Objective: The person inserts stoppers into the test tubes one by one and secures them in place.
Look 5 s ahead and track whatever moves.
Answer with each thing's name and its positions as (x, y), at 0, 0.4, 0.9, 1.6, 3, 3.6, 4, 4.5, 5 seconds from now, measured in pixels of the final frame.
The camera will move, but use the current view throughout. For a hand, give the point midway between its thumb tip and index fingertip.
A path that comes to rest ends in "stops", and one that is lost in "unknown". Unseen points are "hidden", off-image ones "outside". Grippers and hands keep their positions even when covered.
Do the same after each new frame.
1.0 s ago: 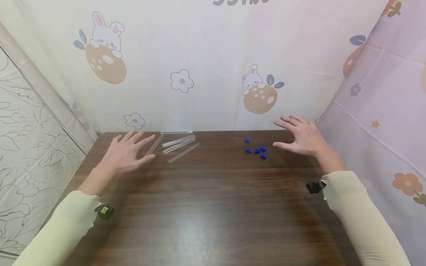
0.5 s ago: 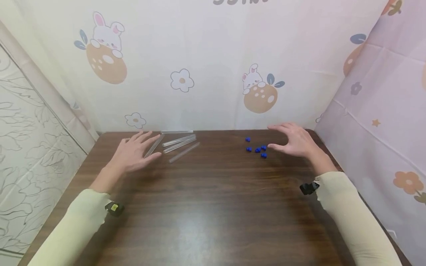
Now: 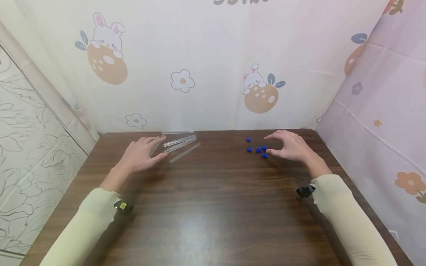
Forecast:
clear test tube: (186, 152) (186, 152) (186, 152) (186, 152) (186, 150) (187, 149) (186, 148) (185, 146) (182, 142)
blue stopper: (265, 156) (265, 156) (265, 156) (265, 156) (264, 156) (265, 156) (265, 154) (264, 151) (265, 147)
left hand: (171, 145) (180, 146) (188, 147) (191, 149) (189, 154) (190, 153) (188, 153) (186, 150) (183, 143)
right hand: (274, 145) (273, 148) (271, 151) (272, 155) (271, 157) (272, 157) (273, 155) (272, 153) (274, 149)

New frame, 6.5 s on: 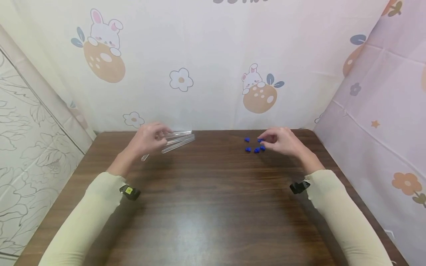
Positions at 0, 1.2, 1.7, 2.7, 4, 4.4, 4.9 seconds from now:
clear test tube: (175, 134) (177, 136) (182, 137) (192, 139) (200, 140) stops
blue stopper: (260, 140) (252, 139) (246, 138) (235, 137) (226, 138) (223, 138) (221, 139)
left hand: (172, 136) (176, 139) (180, 139) (192, 140) (200, 141) stops
right hand: (268, 142) (260, 140) (254, 139) (243, 139) (233, 140) (230, 141) (229, 141)

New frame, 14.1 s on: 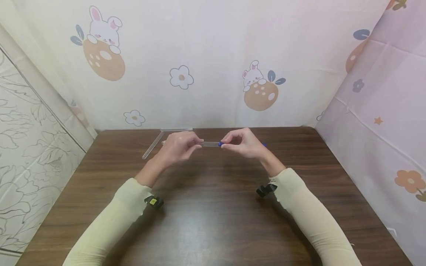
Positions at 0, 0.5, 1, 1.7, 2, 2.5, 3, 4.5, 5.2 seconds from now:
right hand: (229, 147) (228, 145) (228, 144) (230, 138) (229, 139) (230, 139) (229, 142) stops

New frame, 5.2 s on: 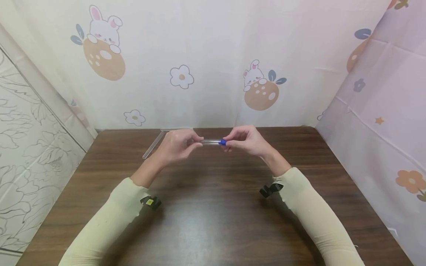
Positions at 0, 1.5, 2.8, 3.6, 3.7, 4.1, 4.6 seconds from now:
clear test tube: (206, 142) (205, 142) (206, 143) (205, 140) (205, 140) (203, 139) (191, 139)
blue stopper: (223, 143) (221, 143) (222, 144) (220, 139) (220, 139) (218, 139) (204, 138)
left hand: (208, 143) (209, 143) (208, 145) (209, 142) (209, 142) (206, 141) (192, 141)
right hand: (231, 144) (229, 145) (227, 143) (228, 141) (228, 141) (229, 139) (240, 139)

